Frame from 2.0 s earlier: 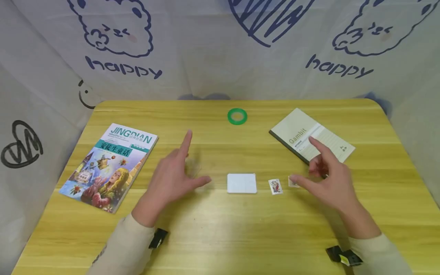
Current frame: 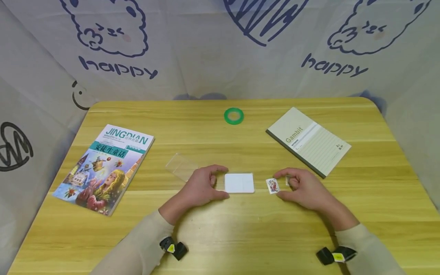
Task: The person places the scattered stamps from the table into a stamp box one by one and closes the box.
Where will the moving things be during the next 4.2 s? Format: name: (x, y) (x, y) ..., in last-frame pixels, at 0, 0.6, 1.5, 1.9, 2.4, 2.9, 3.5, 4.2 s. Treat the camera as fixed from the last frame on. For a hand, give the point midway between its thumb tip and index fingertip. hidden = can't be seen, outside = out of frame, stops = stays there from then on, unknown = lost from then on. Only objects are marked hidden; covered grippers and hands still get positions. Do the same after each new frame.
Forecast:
white stamp with red picture: (273, 186) (272, 188) (273, 189) (274, 190) (275, 183) (267, 182) (248, 180) (238, 180)
right hand: (272, 184) (271, 185) (272, 185) (273, 186) (271, 184) (265, 183) (246, 181) (236, 183)

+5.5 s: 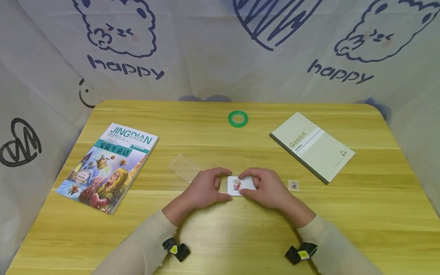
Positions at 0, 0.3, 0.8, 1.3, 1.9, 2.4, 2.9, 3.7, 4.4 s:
right hand: (237, 183) (237, 182) (244, 182) (262, 182) (280, 183) (288, 185) stops

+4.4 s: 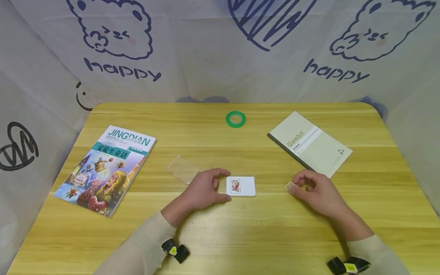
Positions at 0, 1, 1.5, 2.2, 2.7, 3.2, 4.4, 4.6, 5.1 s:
tan stamp with round emblem: (291, 187) (260, 184) (251, 185) stops
right hand: (286, 184) (255, 180) (247, 181) stops

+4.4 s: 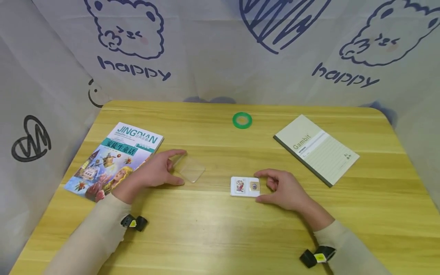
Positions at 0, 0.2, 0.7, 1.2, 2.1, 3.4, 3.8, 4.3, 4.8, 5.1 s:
clear plastic box lid: (189, 169) (189, 169) (189, 170) (195, 171) (236, 175) (245, 186) (246, 186) (251, 194) (253, 171) (252, 175)
left hand: (186, 165) (186, 165) (186, 168) (190, 169) (228, 176) (237, 184) (237, 184) (241, 188) (245, 185) (239, 180)
right hand: (252, 185) (252, 186) (252, 185) (252, 185) (253, 185) (254, 186) (253, 186) (254, 183) (257, 171) (253, 181)

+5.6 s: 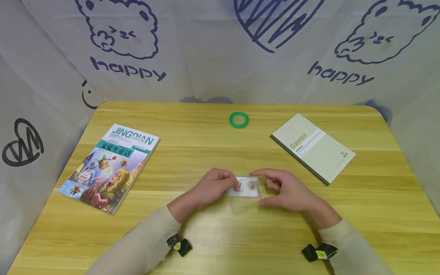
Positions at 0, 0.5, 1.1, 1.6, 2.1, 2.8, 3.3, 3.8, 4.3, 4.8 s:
clear plastic box lid: (245, 197) (246, 194) (243, 184) (243, 186) (242, 186) (243, 187) (242, 187) (242, 186) (242, 186) hidden

